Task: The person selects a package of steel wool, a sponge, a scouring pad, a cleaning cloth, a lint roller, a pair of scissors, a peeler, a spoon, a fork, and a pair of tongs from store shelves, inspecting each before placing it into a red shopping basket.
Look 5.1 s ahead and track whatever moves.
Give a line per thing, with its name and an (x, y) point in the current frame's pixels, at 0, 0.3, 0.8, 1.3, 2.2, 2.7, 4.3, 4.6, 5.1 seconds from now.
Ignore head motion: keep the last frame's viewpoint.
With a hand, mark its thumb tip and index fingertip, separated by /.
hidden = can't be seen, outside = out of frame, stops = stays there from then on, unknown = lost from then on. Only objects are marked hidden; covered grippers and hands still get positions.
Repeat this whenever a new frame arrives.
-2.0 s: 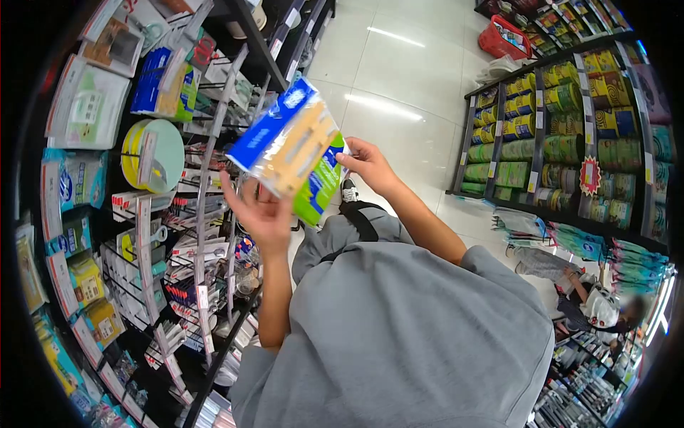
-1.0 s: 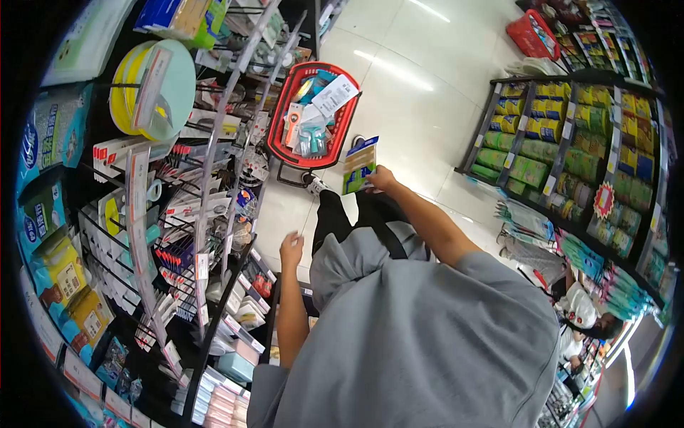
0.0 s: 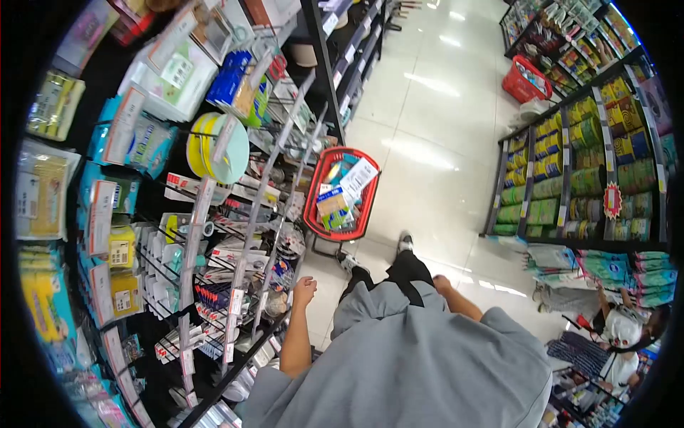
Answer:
packaged red-handled scissors: (274, 67) (274, 67) (274, 67) (274, 67) (290, 62) (356, 106) (365, 148) (368, 149) (352, 176)
left hand: (316, 282)/(312, 278) (349, 291)/(345, 289) (372, 248)/(362, 242) (276, 84)/(267, 86) (295, 70)/(292, 76) (362, 106)/(363, 107) (411, 221)/(408, 224) (481, 211)/(483, 210) (453, 192)/(454, 195)
right hand: (431, 280)/(431, 283) (449, 276)/(447, 277) (470, 238)/(467, 237) (474, 214)/(472, 214) (461, 137)/(459, 138) (429, 94)/(424, 96) (370, 142)/(354, 138) (366, 143)/(359, 139) (369, 129)/(369, 133)

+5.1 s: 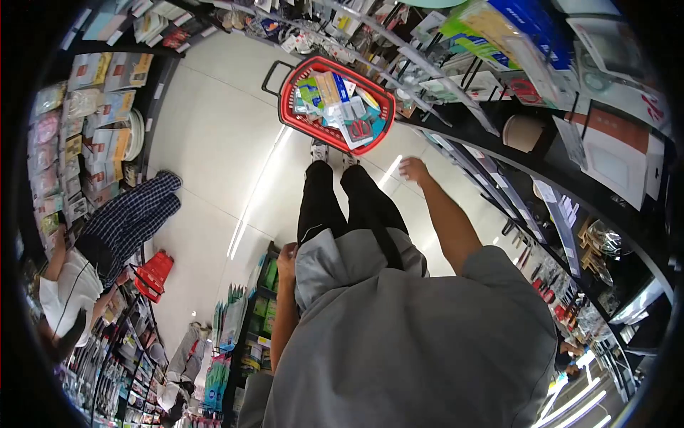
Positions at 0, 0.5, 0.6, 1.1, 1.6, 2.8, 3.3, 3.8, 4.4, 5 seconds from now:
left hand: (296, 246)/(294, 245) (302, 296)/(310, 288) (301, 305)/(309, 301) (293, 313)/(296, 308) (277, 294)/(280, 291) (241, 252)/(242, 261) (221, 250)/(222, 251) (199, 202)/(203, 201) (180, 71)/(171, 64) outside
right hand: (401, 164)/(397, 162) (409, 228)/(405, 227) (419, 243)/(411, 245) (402, 255)/(396, 261) (390, 280)/(386, 288) (332, 227)/(341, 222) (352, 222)/(359, 224) (290, 122)/(297, 126) (300, 198)/(300, 198) (239, 212)/(248, 212)

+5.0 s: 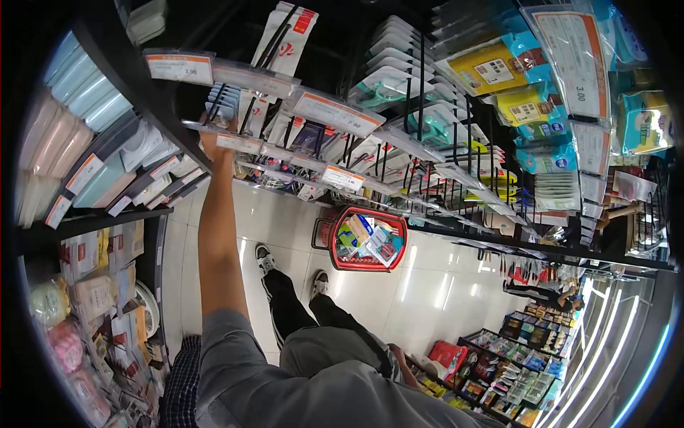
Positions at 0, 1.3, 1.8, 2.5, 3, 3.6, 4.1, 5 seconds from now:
white ladle with light blue card: (221, 107) (389, 298) (375, 251) (354, 241) stops
left hand: (240, 115)/(211, 111) (368, 308)/(359, 303) (317, 353)/(310, 344) (303, 357)/(297, 357) (302, 342)/(283, 332) (315, 329)/(293, 320) (307, 324)/(294, 318) (303, 324)/(294, 321)
right hand: (383, 347)/(383, 344) (370, 308)/(370, 303) (362, 266)/(362, 265) (347, 339)/(354, 337) (327, 326)/(329, 318) (328, 321)/(328, 305) stops

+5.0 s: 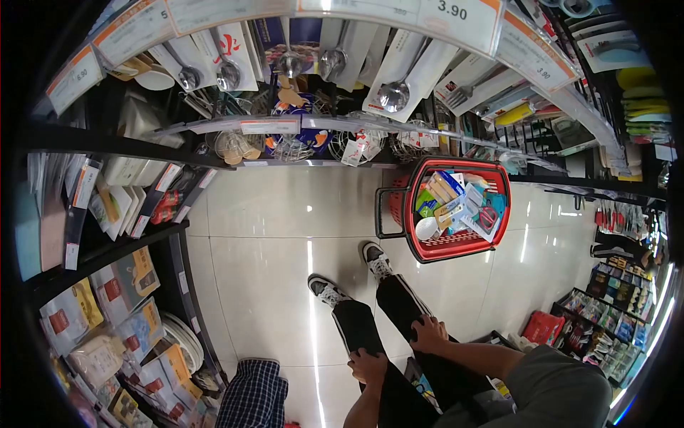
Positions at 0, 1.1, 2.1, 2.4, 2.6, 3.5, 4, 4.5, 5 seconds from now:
steel spoon on dark blue card: (290, 45) (290, 45) (327, 249) (441, 277) (461, 240) (445, 187) stops
right hand: (414, 342)/(416, 327) (288, 87)/(297, 45) (357, 270)/(351, 266) (448, 283)/(446, 276) (465, 249)/(464, 243) (417, 347)/(423, 315) (415, 334)/(420, 314) (410, 285)/(410, 281) (479, 124)/(485, 109)

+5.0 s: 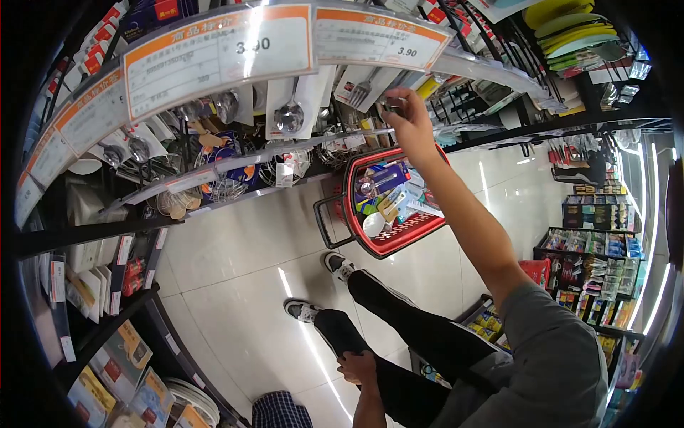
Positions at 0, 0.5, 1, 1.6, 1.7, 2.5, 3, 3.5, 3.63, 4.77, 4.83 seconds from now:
steel fork on white card: (369, 81) (393, 99) (411, 130) (414, 134) (408, 152) (400, 223) (396, 219) stops
long spoon on gray-blue card: hidden hidden hidden hidden hidden hidden (392, 79) (392, 79) (392, 79) (413, 99) (429, 113)
left hand: (361, 356)/(352, 356) (361, 355)/(351, 356) (360, 354)/(351, 355) (358, 352)/(348, 353) (358, 352)/(347, 353) (359, 353)/(350, 354) (365, 352)/(354, 353) (357, 356)/(348, 355) (360, 354)/(350, 353) (417, 334)/(410, 336) (416, 335)/(409, 336)
right hand: (383, 115)/(386, 98) (397, 116)/(398, 105) (428, 151)/(435, 145) (405, 172)/(422, 179) (404, 201)/(421, 206) (390, 240)/(392, 232) (401, 316)/(406, 308) (403, 332)/(410, 313) (407, 318)/(411, 300) (426, 128)/(417, 113) (436, 142)/(427, 132)

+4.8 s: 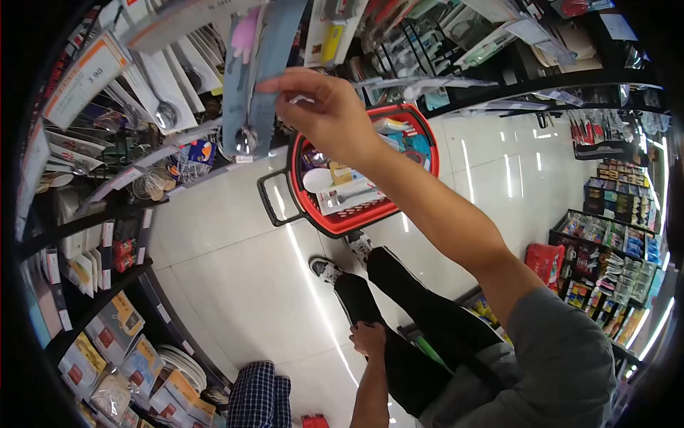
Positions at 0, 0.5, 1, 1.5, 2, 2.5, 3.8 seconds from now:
long spoon on gray-blue card: (256, 73) (362, 208) (355, 152) stops
yellow-handled utensil on white card: (336, 27) (336, 27) (336, 27) (336, 27) (336, 27) (346, 30) (367, 164)
right hand: (286, 106)/(268, 96) (365, 221)/(358, 213) (352, 251)/(352, 250) (344, 57)/(361, 42) (333, 48)/(365, 32) (343, 56)/(361, 46) (366, 169)/(361, 157)

